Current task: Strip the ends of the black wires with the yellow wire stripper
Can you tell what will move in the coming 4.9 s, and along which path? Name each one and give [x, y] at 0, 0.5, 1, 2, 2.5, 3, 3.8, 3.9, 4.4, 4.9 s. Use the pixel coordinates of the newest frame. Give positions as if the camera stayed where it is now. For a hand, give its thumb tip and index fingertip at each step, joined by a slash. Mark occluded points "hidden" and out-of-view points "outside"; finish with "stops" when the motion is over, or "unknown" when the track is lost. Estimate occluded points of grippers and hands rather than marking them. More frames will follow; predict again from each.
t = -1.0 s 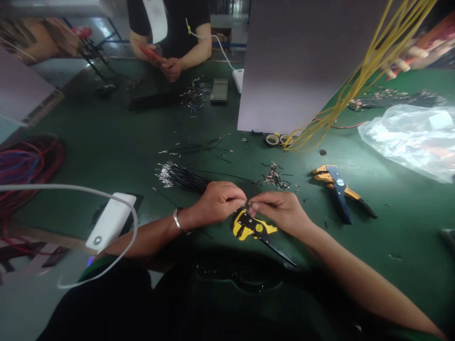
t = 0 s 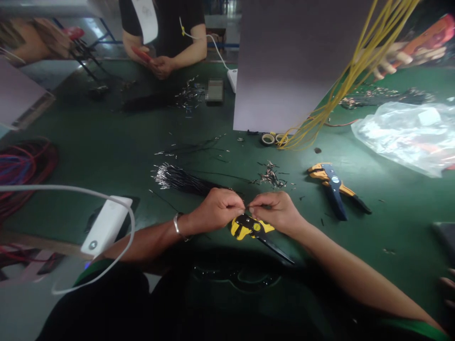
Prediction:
left hand: [246, 209]/[242, 217] [242, 205]/[241, 212] [245, 207]/[244, 217] [241, 204]/[241, 208] [240, 202]/[240, 206] [242, 204]/[241, 210] [241, 205]/[241, 208] [241, 205]/[240, 207] [240, 202]/[239, 203] [241, 200]/[242, 203]
right hand: [250, 209]/[246, 214] [250, 210]/[247, 216] [254, 210]/[250, 216] [250, 207]/[248, 209] [251, 207]/[248, 207] [248, 208]/[247, 210] [251, 207]/[251, 209] [251, 207]/[251, 209] [253, 205]/[252, 206] [253, 204]/[250, 205]

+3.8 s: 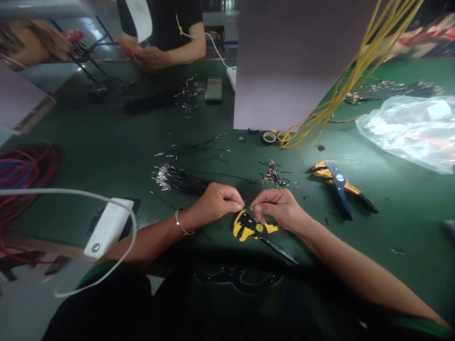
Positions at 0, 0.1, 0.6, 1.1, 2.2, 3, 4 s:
left hand: [243, 206]/[242, 209] [243, 206]/[242, 209] [242, 203]/[240, 204] [243, 201]/[244, 204] [244, 208]/[246, 215] [245, 209]/[241, 221] [245, 210]/[243, 221]
right hand: [253, 208]/[253, 210] [253, 208]/[254, 210] [255, 206]/[254, 207] [255, 205]/[252, 206] [253, 209]/[249, 213] [256, 212]/[254, 219] [256, 212]/[257, 218]

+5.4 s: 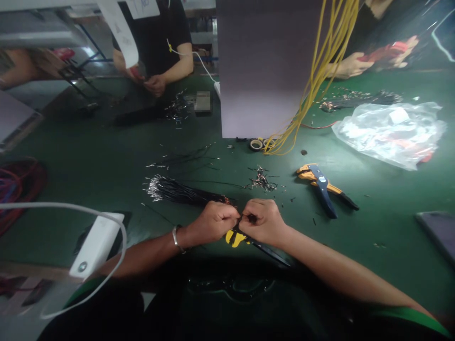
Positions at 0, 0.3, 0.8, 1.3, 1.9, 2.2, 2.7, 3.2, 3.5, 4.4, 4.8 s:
yellow and black wire stripper: [247, 240] [247, 240] [247, 240] [247, 240] [247, 240] [247, 240] [247, 240] [247, 240] [247, 240] [256, 232] [249, 217]
short black wire: [240, 217] [240, 215] [239, 212] [241, 214] [240, 214] [240, 212] [239, 208] [238, 205] [236, 201] [231, 195] [227, 189]
left hand: [235, 217]/[235, 228] [235, 217]/[236, 226] [235, 212]/[237, 220] [236, 215]/[237, 224] [237, 215]/[238, 225] [236, 214]/[238, 218] [234, 210]/[235, 212] [234, 207]/[234, 210] [232, 202]/[232, 204] [230, 194]/[229, 197] [229, 189]/[229, 191]
right hand: [247, 218]/[248, 225] [247, 218]/[248, 224] [246, 217]/[244, 222] [246, 215]/[243, 219] [246, 214]/[245, 220] [245, 212]/[242, 214] [245, 208]/[244, 208] [245, 204]/[244, 206] [246, 200]/[246, 204] [271, 249]/[264, 236] [258, 234]/[258, 223]

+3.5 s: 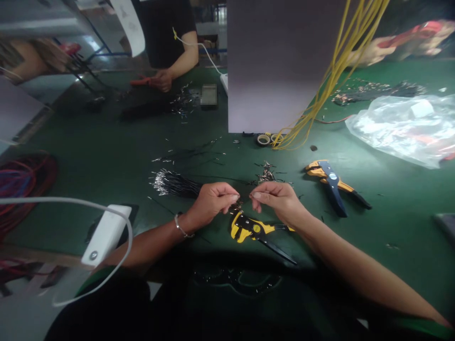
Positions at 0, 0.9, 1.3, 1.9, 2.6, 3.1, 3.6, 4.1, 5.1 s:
yellow and black wire stripper: [257, 229] [262, 228] [256, 213] [246, 216] [248, 250] [268, 208] [260, 209] stops
short black wire: [242, 196] [237, 190] [234, 184] [233, 185] [236, 187] [231, 180] [235, 192] stops
left hand: [238, 197]/[238, 199] [236, 189]/[235, 193] [235, 184]/[235, 186] [236, 185]/[234, 184] [236, 188]/[234, 190] [226, 182]/[229, 182] [232, 193]/[235, 195] stops
right hand: [253, 196]/[253, 199] [277, 245]/[270, 232] [265, 230]/[265, 219] [251, 242]/[244, 233] [257, 294]/[239, 281] [259, 226]/[248, 213] [255, 230]/[241, 218] [253, 231]/[243, 223] [254, 228]/[249, 225]

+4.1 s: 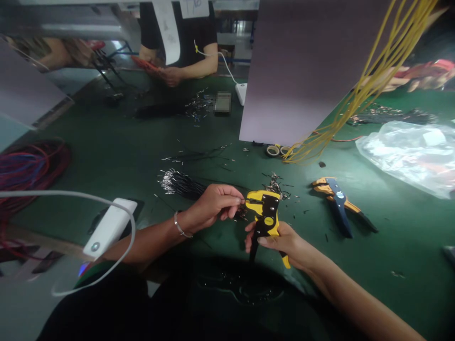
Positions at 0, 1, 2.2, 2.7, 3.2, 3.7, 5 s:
yellow and black wire stripper: [268, 221] [270, 219] [270, 221] [271, 223] [272, 225] [270, 225] [284, 217]
right hand: [258, 240]/[248, 231] [260, 237]/[254, 234] [258, 238]/[253, 235] [254, 241]/[258, 238] [257, 240]/[259, 240] [259, 239]/[259, 241] [261, 228]/[261, 225]

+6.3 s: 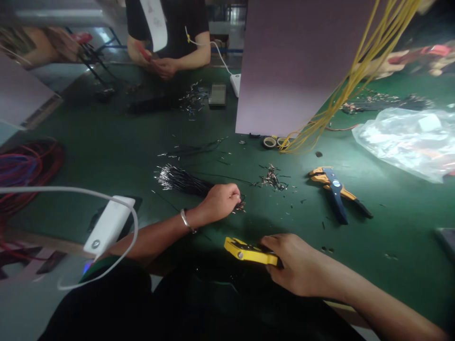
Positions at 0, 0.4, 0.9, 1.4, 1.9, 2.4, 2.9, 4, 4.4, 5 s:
yellow and black wire stripper: [259, 255] [260, 255] [268, 248] [275, 212] [270, 208] [264, 206] [269, 209] [268, 216] stops
short black wire: [240, 195] [248, 194] [248, 194] [242, 183] [244, 189] [244, 188] [241, 189] [243, 197] [242, 201] [243, 202]
left hand: [237, 198]/[240, 201] [241, 194]/[247, 195] [243, 196]/[248, 199] [239, 185]/[242, 188] [243, 190]/[241, 191] [244, 189]/[242, 194] [241, 192]/[242, 194] [242, 199]/[245, 202] [241, 203]/[243, 206] [240, 205]/[243, 205]
right hand: [274, 264]/[270, 262] [278, 266]/[268, 260] [285, 265]/[268, 254] [271, 235]/[259, 222] [264, 228]/[256, 216] [259, 226]/[251, 214] [265, 230]/[254, 218] [259, 235]/[256, 231] [258, 235]/[258, 233] [257, 233]/[260, 233]

